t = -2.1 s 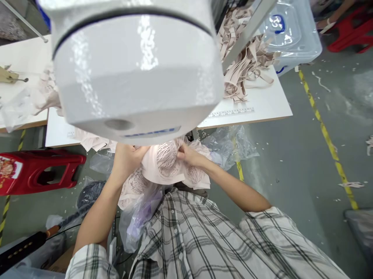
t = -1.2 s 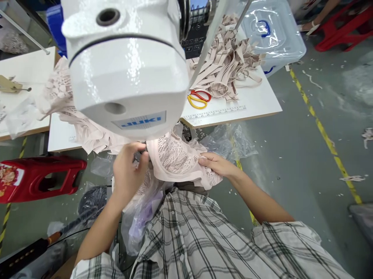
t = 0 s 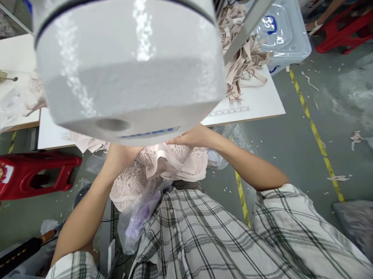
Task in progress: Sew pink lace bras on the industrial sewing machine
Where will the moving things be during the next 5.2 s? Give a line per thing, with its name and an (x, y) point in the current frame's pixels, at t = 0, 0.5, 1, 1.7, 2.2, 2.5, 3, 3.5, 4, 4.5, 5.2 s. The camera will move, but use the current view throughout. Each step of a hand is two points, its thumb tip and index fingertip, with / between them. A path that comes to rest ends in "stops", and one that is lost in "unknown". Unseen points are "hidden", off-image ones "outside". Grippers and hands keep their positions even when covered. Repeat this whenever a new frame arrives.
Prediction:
pink lace bra: (166, 159) (166, 156) (168, 155) (183, 184) (165, 161) (165, 161) (165, 159) (165, 156) (185, 161) (177, 158) (179, 159)
pink lace bra: (128, 188) (128, 188) (128, 188) (128, 188) (128, 188) (128, 188) (128, 188) (128, 188) (128, 188) (112, 206) (108, 204)
left hand: (151, 141)/(141, 141) (147, 140)/(139, 139) (145, 139)/(143, 137) (182, 183)/(175, 175) (147, 141)/(143, 145) (146, 142)/(140, 149) (149, 169)/(138, 152) (163, 171)/(158, 157) (163, 173)/(166, 167) (131, 179)/(131, 173) (144, 181)/(135, 175)
right hand: (164, 144)/(172, 142) (172, 138)/(166, 131) (184, 143)/(178, 146) (174, 181)/(171, 186) (160, 141)/(178, 144) (159, 141)/(175, 144) (175, 145)/(185, 150) (180, 149)/(185, 154) (211, 159)/(216, 155) (187, 170)/(183, 158) (175, 176)/(172, 161)

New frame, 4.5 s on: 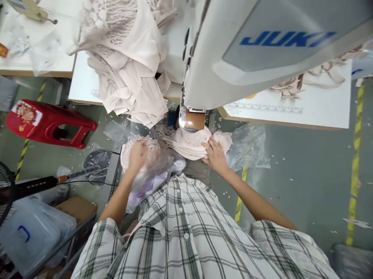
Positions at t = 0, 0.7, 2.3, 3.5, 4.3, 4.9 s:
pink lace bra: (194, 143) (196, 144) (224, 139) hidden hidden hidden
pink lace bra: (143, 155) (130, 158) hidden (266, 99) hidden (299, 108)
left hand: (147, 148)/(147, 143) (155, 155)/(148, 147) (160, 148)/(159, 152) (188, 109)/(173, 117) (182, 109)/(166, 120) (234, 186)/(252, 164)
right hand: (202, 157)/(202, 144) (188, 159)/(190, 144) (176, 179)/(182, 176) (205, 108)/(207, 120) (210, 148)/(205, 150) (231, 174)/(221, 179)

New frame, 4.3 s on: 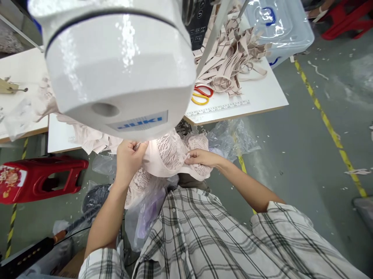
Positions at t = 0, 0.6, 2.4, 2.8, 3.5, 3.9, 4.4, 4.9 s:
pink lace bra: (166, 155) (176, 158) (166, 147) (163, 150) (181, 184) (157, 158) (160, 154) (162, 155)
left hand: (146, 142)/(134, 156) (198, 203)/(200, 181) (146, 133)/(145, 133) (144, 134)/(143, 131) (181, 176)/(175, 168) (145, 141)/(143, 149) (143, 138)/(142, 136) (145, 162)/(135, 146)
right hand: (185, 163)/(184, 164) (199, 189)/(197, 193) (168, 133)/(170, 131) (177, 147)/(171, 147) (171, 173)/(169, 179) (159, 141)/(181, 142) (158, 138)/(173, 140) (176, 137)/(188, 143)

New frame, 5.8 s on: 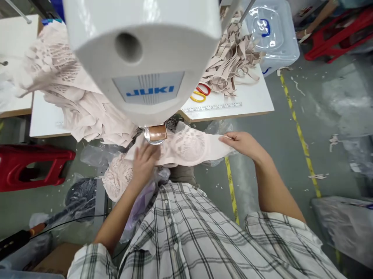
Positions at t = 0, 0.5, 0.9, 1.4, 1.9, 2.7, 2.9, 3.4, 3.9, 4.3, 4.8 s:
pink lace bra: (181, 146) (164, 156) (173, 149) (173, 149) hidden hidden hidden hidden hidden hidden hidden
pink lace bra: (118, 177) (124, 176) (115, 176) (171, 179) (167, 145) (154, 142) (159, 142) (172, 143) (175, 148) (172, 149) (162, 136)
left hand: (151, 162)/(158, 152) (109, 182)/(107, 187) (122, 188)/(116, 201) (159, 163)/(152, 172) (154, 139)/(147, 147) (141, 132)/(124, 141) (139, 132)/(125, 141) (134, 131)/(132, 130) (184, 182)/(169, 179) (163, 152)/(146, 162) (149, 128)/(142, 128)
right hand: (218, 140)/(224, 146) (159, 168)/(157, 164) (135, 198)/(126, 180) (189, 191)/(183, 185) (164, 135)/(174, 143) (169, 152)/(162, 144) (175, 159)/(173, 161) (193, 151)/(186, 154) (181, 180)/(183, 186) (171, 150)/(179, 155) (162, 130)/(168, 132)

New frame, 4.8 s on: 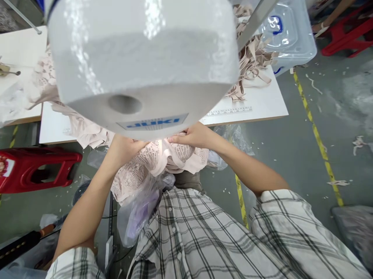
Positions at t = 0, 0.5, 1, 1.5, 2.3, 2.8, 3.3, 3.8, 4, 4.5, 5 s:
pink lace bra: (166, 155) (163, 153) (162, 152) (172, 151) (161, 160) (159, 156) (169, 155) (170, 155) (169, 155) (189, 156) (172, 163)
left hand: (153, 139)/(146, 139) (155, 135)/(145, 131) (149, 133)/(140, 131) unknown
right hand: (166, 141)/(172, 142) (165, 139)/(170, 139) (181, 137)/(166, 139) (194, 137)/(189, 135) (165, 144)/(181, 151) (162, 139)/(179, 142) (178, 139)/(187, 145) (189, 143)/(193, 150) (192, 147)/(192, 151) (226, 149)/(226, 146) (176, 161)/(178, 146)

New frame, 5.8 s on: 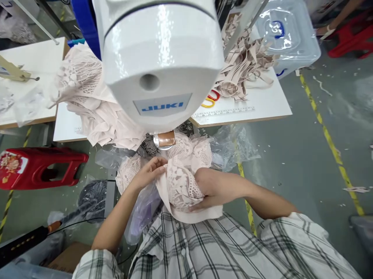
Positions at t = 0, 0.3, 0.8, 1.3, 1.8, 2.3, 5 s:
pink lace bra: (184, 188) (194, 170) (198, 190) hidden (183, 132) (179, 129) (175, 128)
left hand: (166, 167)/(168, 162) (158, 163)/(162, 163) (180, 171)/(180, 171) (188, 171)/(178, 179) (158, 137)/(146, 147) (156, 134)/(146, 141) (158, 129)/(154, 123)
right hand: (189, 210)/(194, 208) (210, 188)/(218, 201) (207, 204)/(219, 214) (188, 178)/(178, 157) (169, 136)/(182, 142) (169, 130)/(179, 133) (169, 135)/(173, 130)

